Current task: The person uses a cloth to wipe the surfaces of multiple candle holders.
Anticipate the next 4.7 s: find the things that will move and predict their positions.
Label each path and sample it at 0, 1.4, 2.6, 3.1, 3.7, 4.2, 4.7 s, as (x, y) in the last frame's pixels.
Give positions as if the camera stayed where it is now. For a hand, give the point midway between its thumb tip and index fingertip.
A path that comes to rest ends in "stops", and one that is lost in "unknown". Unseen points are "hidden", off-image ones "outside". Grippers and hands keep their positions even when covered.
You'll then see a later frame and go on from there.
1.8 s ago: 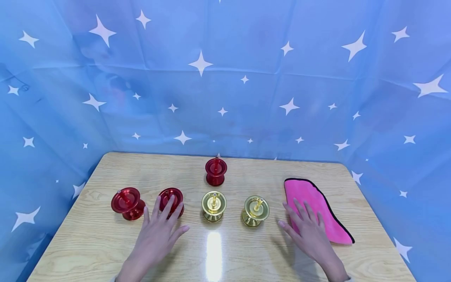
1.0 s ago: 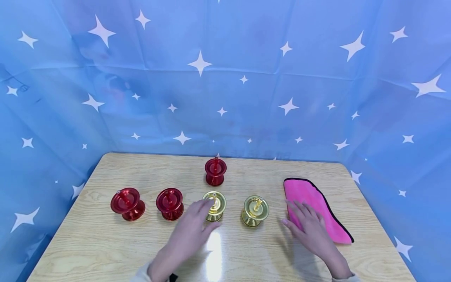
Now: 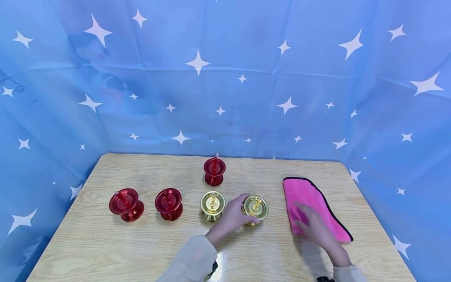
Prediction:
pink cloth with black trim: (314, 208) (312, 207) (268, 207) (267, 207) (268, 210) (275, 202) (269, 209)
right hand: (300, 212) (301, 213) (268, 204) (266, 207) (269, 206) (282, 197) (268, 207)

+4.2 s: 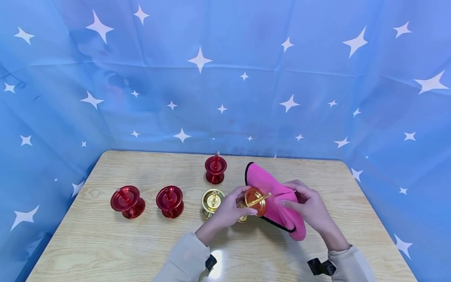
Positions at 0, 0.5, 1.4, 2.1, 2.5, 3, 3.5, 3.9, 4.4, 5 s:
gold candle holder: (252, 204) (255, 208) (258, 212) (255, 198) (251, 199) (251, 198) (254, 212) (249, 197) (251, 205) (252, 201)
pink cloth with black trim: (277, 201) (271, 207) (275, 209) (272, 204) (264, 210) (263, 211) (262, 204) (258, 215) (261, 216) (262, 218)
left hand: (261, 199) (265, 202) (269, 207) (262, 195) (261, 199) (260, 196) (261, 207) (257, 196) (259, 201) (263, 201)
right hand: (284, 195) (269, 205) (282, 210) (280, 195) (270, 204) (269, 202) (270, 205) (268, 204) (271, 203) (273, 202)

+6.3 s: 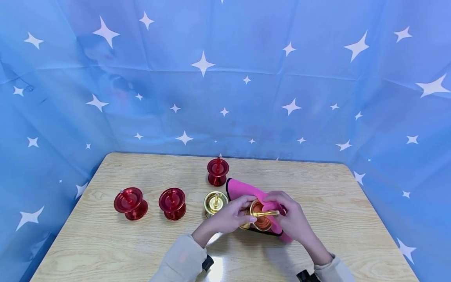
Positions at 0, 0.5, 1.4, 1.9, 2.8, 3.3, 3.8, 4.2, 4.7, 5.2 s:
gold candle holder: (256, 215) (252, 200) (258, 217) (253, 206) (253, 206) (252, 206) (253, 209) (259, 220) (245, 198) (251, 201)
pink cloth with black trim: (261, 204) (259, 221) (260, 201) (263, 224) (262, 224) (263, 224) (266, 216) (263, 206) (265, 216) (264, 214)
left hand: (263, 209) (256, 198) (264, 213) (261, 204) (259, 202) (262, 204) (263, 210) (266, 217) (249, 188) (256, 194)

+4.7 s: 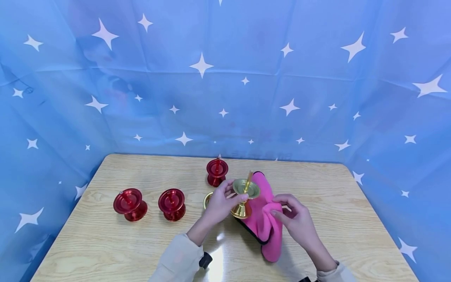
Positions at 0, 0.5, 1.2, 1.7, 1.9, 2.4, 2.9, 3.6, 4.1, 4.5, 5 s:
gold candle holder: (244, 198) (250, 201) (256, 199) (254, 199) (251, 200) (255, 203) (250, 201) (251, 201) (256, 202) stops
left hand: (248, 188) (255, 194) (259, 203) (257, 205) (256, 207) (257, 207) (255, 207) (259, 205) (258, 206) (258, 207) (255, 203)

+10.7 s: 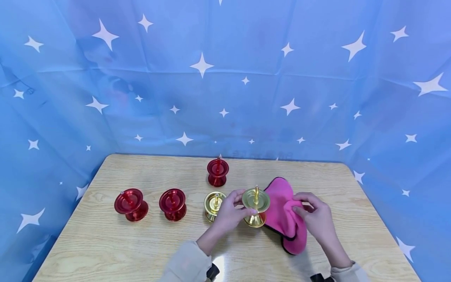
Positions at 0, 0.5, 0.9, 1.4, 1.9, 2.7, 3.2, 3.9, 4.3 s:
gold candle holder: (214, 206) (214, 206) (214, 206) (214, 206) (214, 206) (216, 206) (216, 206) (232, 194) (239, 197)
pink cloth with black trim: (285, 215) (293, 215) (293, 215) (293, 215) (293, 215) (293, 214) (298, 206) (280, 170) (257, 184)
left hand: (258, 202) (259, 206) (260, 206) (257, 204) (236, 190) (220, 205) (220, 203) (240, 190) (249, 194)
right hand: (298, 203) (312, 205) (310, 205) (311, 204) (311, 205) (312, 205) (319, 197) (309, 174) (273, 192)

